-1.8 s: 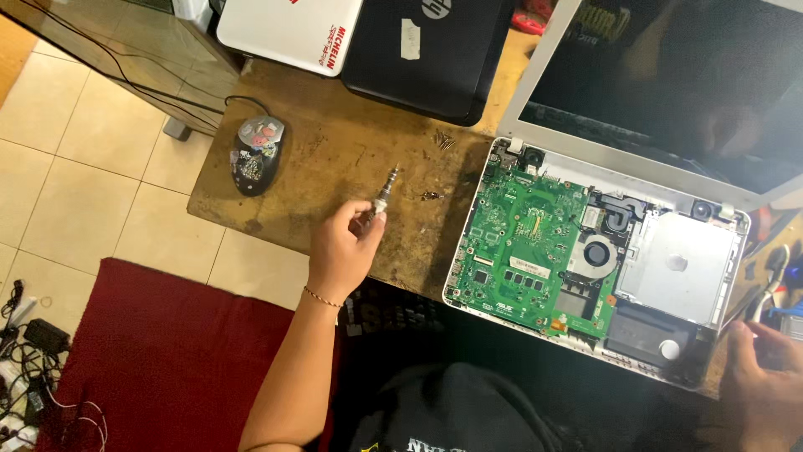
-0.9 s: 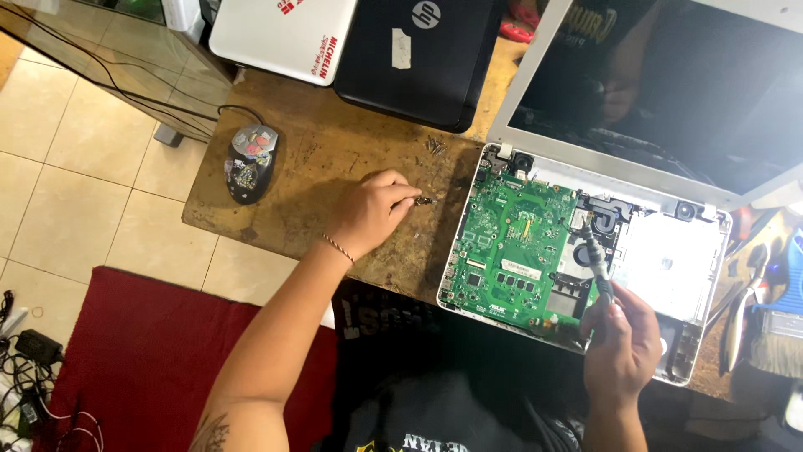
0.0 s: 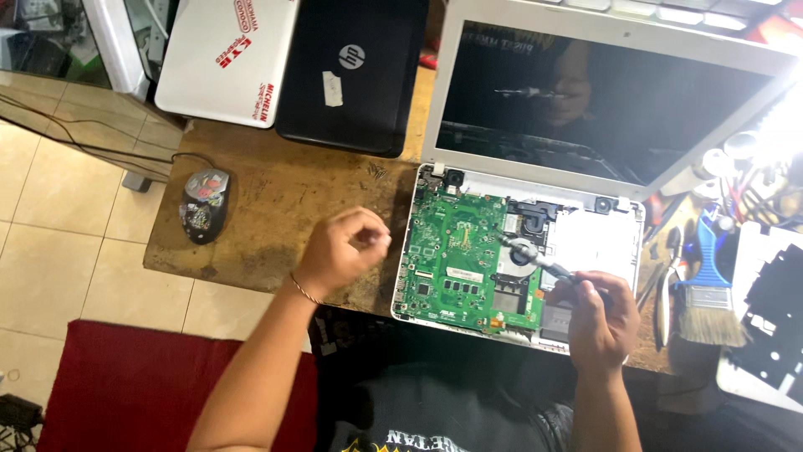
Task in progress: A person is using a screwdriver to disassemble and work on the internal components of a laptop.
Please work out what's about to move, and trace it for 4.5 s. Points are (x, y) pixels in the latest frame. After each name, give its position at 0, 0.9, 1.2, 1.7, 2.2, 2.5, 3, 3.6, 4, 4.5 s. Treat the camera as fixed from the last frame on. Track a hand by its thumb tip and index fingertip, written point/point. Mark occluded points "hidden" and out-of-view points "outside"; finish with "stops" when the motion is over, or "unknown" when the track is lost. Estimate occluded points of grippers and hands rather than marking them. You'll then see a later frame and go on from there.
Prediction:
precision screwdriver: (552, 269) (541, 283) (552, 280) (549, 285) (536, 251) (518, 192) (477, 167) (457, 169) (449, 167) (445, 162)
tiny screw: (388, 239) (480, 261) (473, 256) (475, 261) (463, 235) hidden hidden hidden hidden hidden
left hand: (387, 237)/(385, 238) (479, 270)/(471, 261) (471, 265)/(459, 255) (473, 268)/(469, 255) (449, 64)/outside (466, 51)/(479, 11) (465, 53)/(473, 9) (466, 59)/(471, 10) (464, 58)/(471, 11) (460, 68)/outside
right hand: (586, 286)/(578, 279) (556, 292)/(583, 293) (563, 293)/(592, 288) (561, 294)/(587, 291) (532, 259)/(551, 249) (504, 199)/(522, 190) (470, 177)/(477, 159) (460, 179)/(459, 164) (458, 175)/(466, 152) (452, 168)/(459, 139)

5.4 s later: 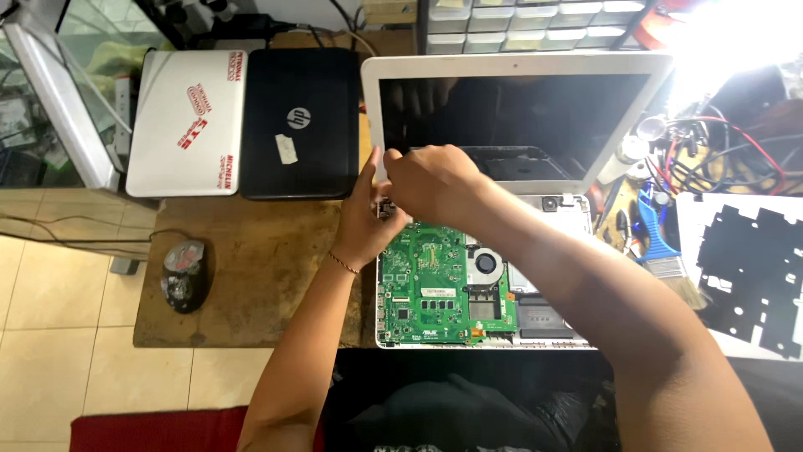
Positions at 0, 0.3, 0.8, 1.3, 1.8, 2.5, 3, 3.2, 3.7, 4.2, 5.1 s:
precision screwdriver: (386, 201) hidden hidden hidden (400, 196) (459, 220) (502, 237) (506, 252) (503, 263) (513, 280) (510, 290)
tiny screw: hidden hidden hidden hidden hidden hidden hidden hidden hidden (427, 282) (443, 287)
left hand: (406, 209)/(377, 147) (403, 204)/(374, 151) (399, 190)/(372, 148) (406, 218)/(373, 156) (339, 254)/(341, 243) (342, 271)/(339, 254) (341, 271)/(342, 264) (337, 270)/(339, 259) (340, 273)/(340, 272) (426, 289)/(416, 283) (445, 295)/(429, 293)
right hand: (397, 189)/(405, 166) (399, 192)/(404, 168) (387, 191)/(391, 158) (402, 201)/(392, 175) (410, 201)/(403, 179) (401, 202)/(414, 184) (490, 239)/(501, 232) (508, 253)/(519, 248) (509, 270)/(524, 265) (527, 286)/(546, 275) (524, 299)/(549, 292)

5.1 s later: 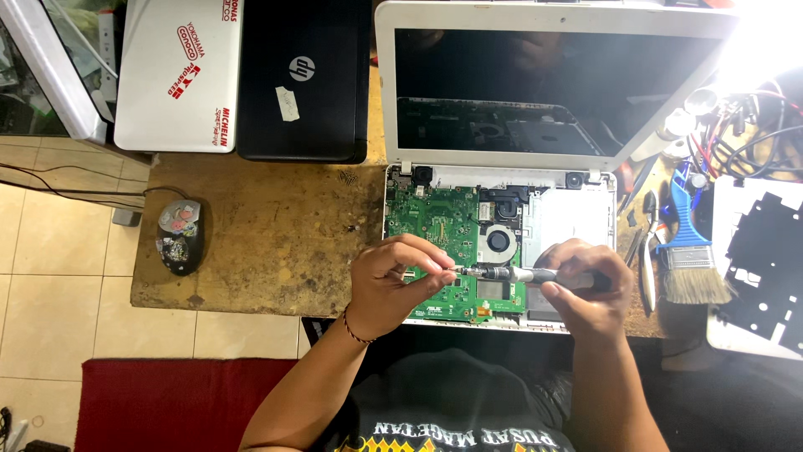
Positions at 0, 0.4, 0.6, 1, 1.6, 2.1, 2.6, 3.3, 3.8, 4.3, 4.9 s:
precision screwdriver: (524, 274) (506, 261) (500, 244) (445, 168) (428, 169) (425, 169) (397, 168) (389, 162) (391, 168) (395, 172) hidden
tiny screw: (454, 269) (429, 264) (426, 250) hidden hidden hidden hidden hidden hidden hidden hidden
left hand: (456, 278)/(439, 275) (430, 268)/(417, 264) (413, 262)/(402, 240) (401, 219)/(396, 191) (401, 221)/(399, 193) (402, 221)/(398, 192) (405, 217)/(391, 192) (415, 184)/(387, 124) (410, 207)/(395, 176) (398, 213)/(398, 198) (399, 210)/(399, 196)
right hand: (539, 284)/(568, 280) (514, 266)/(534, 262) (507, 251)/(522, 234) (444, 178)/(454, 160) (421, 183)/(429, 162) (419, 182)/(426, 162) (402, 182)/(421, 165) (399, 174)/(408, 142) (403, 175)/(411, 141) (404, 167)/(417, 142) (400, 177)/(401, 133)

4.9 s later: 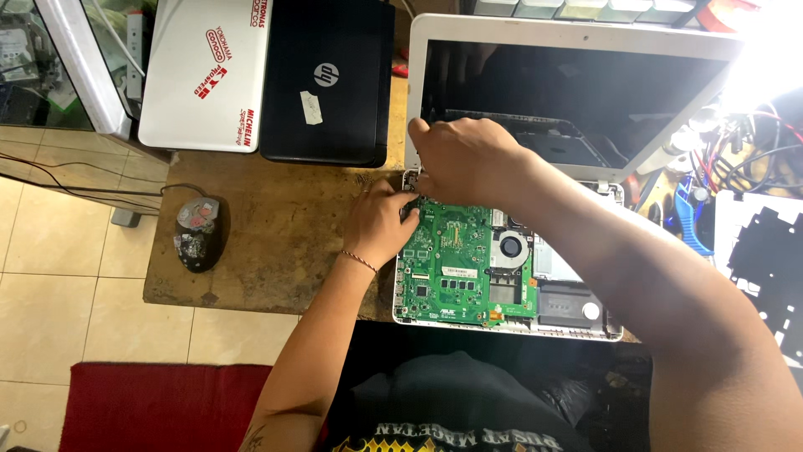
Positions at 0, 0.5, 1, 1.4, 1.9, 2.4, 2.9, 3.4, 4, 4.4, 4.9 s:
precision screwdriver: hidden hidden hidden hidden (426, 171) (557, 248) (564, 256) (545, 276) (542, 271) (541, 274) (541, 281)
tiny screw: hidden hidden hidden hidden hidden hidden hidden (453, 246) (463, 255) (462, 259) (467, 267)
left hand: (414, 212)/(414, 200) (414, 212)/(415, 199) (415, 213)/(414, 200) (417, 213)/(415, 200) (411, 222)/(412, 193) (357, 239)/(355, 232) (369, 232)/(370, 230) (448, 247)/(451, 245) (453, 249)/(458, 252) (459, 254)/(459, 254) (459, 261)/(462, 264)
right hand: (423, 178)/(425, 137) (425, 177)/(431, 141) (424, 175)/(436, 136) (431, 181)/(434, 157) (436, 186)/(444, 167) (566, 251)/(574, 249) (582, 261)/(587, 261) (539, 286)/(567, 285) (534, 274)/(561, 278) (536, 278)/(565, 280) (542, 285)/(568, 288)

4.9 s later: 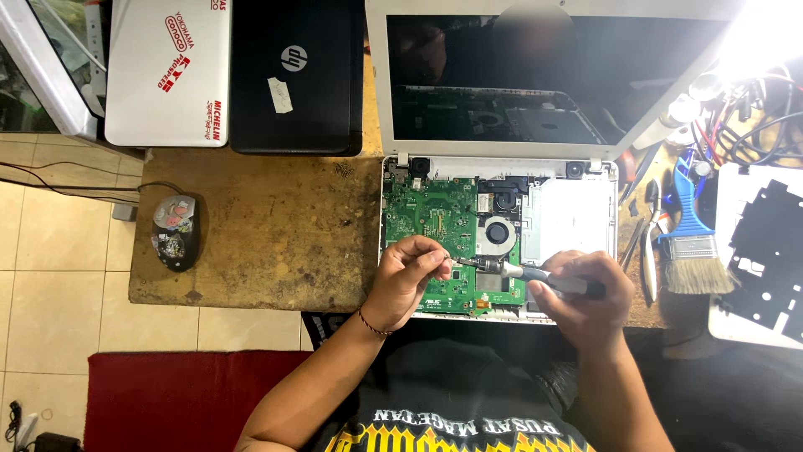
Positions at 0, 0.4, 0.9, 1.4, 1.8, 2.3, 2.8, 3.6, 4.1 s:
precision screwdriver: (524, 272) (524, 280) (525, 222) (457, 159) (452, 158) (431, 166) (420, 153) (418, 147) hidden
tiny screw: (450, 259) (448, 259) (435, 221) (422, 180) (420, 180) hidden hidden hidden hidden
left hand: (441, 252)/(445, 255) (441, 253)/(444, 255) (431, 229)/(431, 219) (442, 233)/(429, 198) (442, 236)/(429, 199) (428, 229)/(428, 204) (416, 184)/(411, 162) (439, 172)/(410, 148) (428, 165)/(409, 144)
right hand: (525, 277)/(552, 280) (527, 287)/(549, 288) (526, 228)/(554, 214) (452, 173)/(465, 149) (448, 171)/(460, 148) (435, 168)/(446, 146) (432, 161)/(444, 133) (430, 150)/(442, 124) (429, 159)/(439, 127)

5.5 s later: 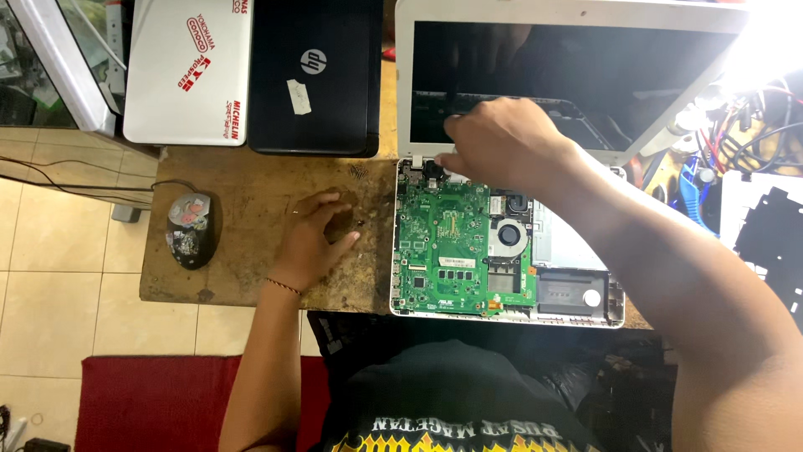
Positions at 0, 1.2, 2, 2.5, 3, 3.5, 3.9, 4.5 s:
precision screwdriver: (445, 163) (448, 164) (446, 164) (443, 168) (483, 170) (540, 222) (525, 242) (510, 262)
tiny screw: hidden hidden hidden hidden hidden (360, 217) (396, 228) (435, 246)
left hand: (356, 234)/(346, 207) (363, 236)/(352, 213) (363, 234)/(353, 212) (358, 236)/(352, 215) (352, 230)/(353, 223) (356, 221)/(354, 223) (392, 229)/(392, 221) (426, 251)/(421, 242)
right hand: (451, 157)/(468, 139) (458, 170)/(456, 143) (449, 165)/(466, 152) (450, 169)/(467, 152) (475, 182)/(486, 168) (533, 218)/(553, 218) (517, 244)/(537, 240) (507, 265)/(534, 262)

